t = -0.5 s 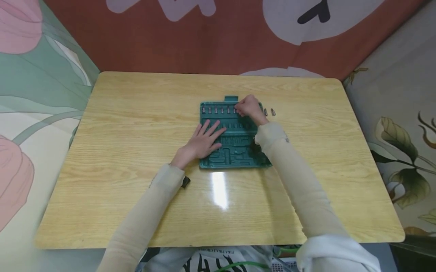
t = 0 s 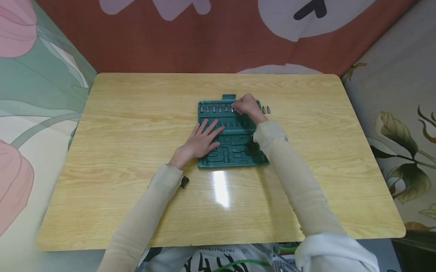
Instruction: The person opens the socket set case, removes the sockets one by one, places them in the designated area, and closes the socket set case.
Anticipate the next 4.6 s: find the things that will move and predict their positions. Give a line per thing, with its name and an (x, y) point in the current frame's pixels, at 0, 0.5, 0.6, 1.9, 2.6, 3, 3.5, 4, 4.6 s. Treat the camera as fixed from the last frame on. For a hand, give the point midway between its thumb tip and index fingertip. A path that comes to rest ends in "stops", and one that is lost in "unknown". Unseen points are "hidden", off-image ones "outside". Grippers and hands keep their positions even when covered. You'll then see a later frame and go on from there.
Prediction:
small silver socket: (232, 110) (232, 109) (233, 109) (235, 106) (275, 109) stops
right hand: (234, 106) (234, 104) (234, 103) (236, 100) (278, 103) (275, 106) (275, 107) (276, 106) (273, 99)

